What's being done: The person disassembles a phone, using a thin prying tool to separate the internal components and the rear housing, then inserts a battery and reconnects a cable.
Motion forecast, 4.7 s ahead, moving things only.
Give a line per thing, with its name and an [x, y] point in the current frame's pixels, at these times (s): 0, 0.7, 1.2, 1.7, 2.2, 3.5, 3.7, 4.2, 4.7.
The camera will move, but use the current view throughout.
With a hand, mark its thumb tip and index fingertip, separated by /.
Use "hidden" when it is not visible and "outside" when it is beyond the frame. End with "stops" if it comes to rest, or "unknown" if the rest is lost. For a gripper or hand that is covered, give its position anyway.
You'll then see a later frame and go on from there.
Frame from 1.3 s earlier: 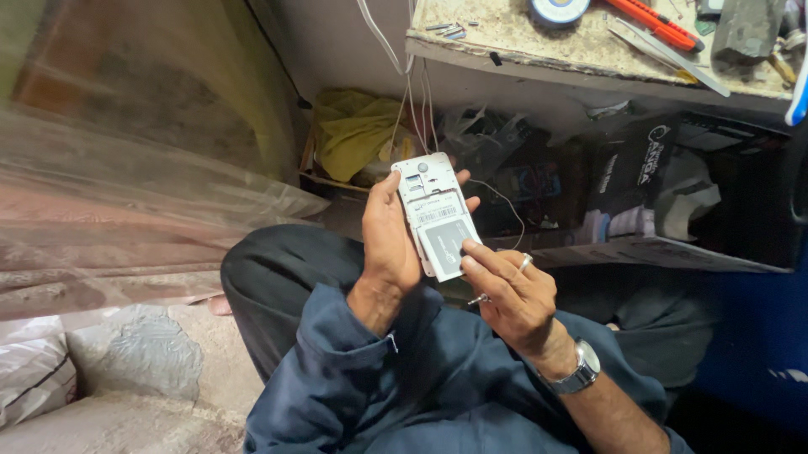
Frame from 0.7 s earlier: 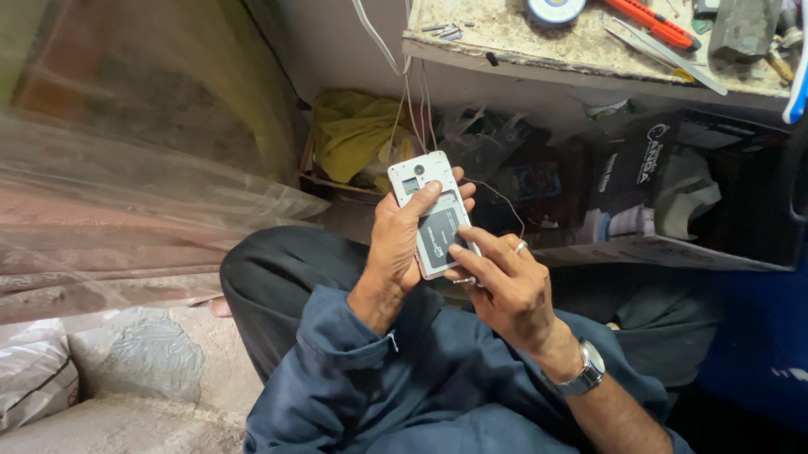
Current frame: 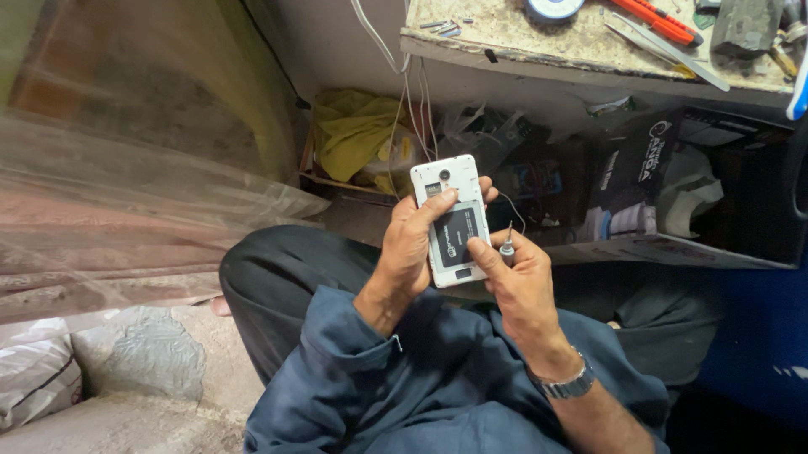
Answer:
white smartphone: [452, 221] [376, 177] [409, 187] [445, 214] [459, 247] [482, 266] [482, 265] [479, 259] [477, 255]
small silver screwdriver: [508, 250] [553, 201] [547, 208] [541, 217] [550, 240] [586, 240] [585, 248] [583, 262] [597, 257]
white charging cable: [505, 198] [505, 198] [505, 198] [499, 171] [521, 207] [590, 203] [586, 201] [593, 202] [608, 201]
left hand: [450, 193]/[472, 176] [385, 182]/[373, 150] [431, 196]/[395, 142] [455, 217]/[447, 179] [471, 260]/[469, 198] [490, 291]/[484, 218] [488, 290]/[484, 219] [485, 281]/[480, 212] [486, 287]/[481, 208]
right hand: [475, 246]/[474, 251] [532, 214]/[531, 215] [507, 234]/[511, 237] [535, 195]/[522, 200] [561, 210]/[541, 213] [545, 229]/[544, 222] [538, 230]/[545, 226] [535, 244]/[548, 238] [551, 250]/[560, 225]

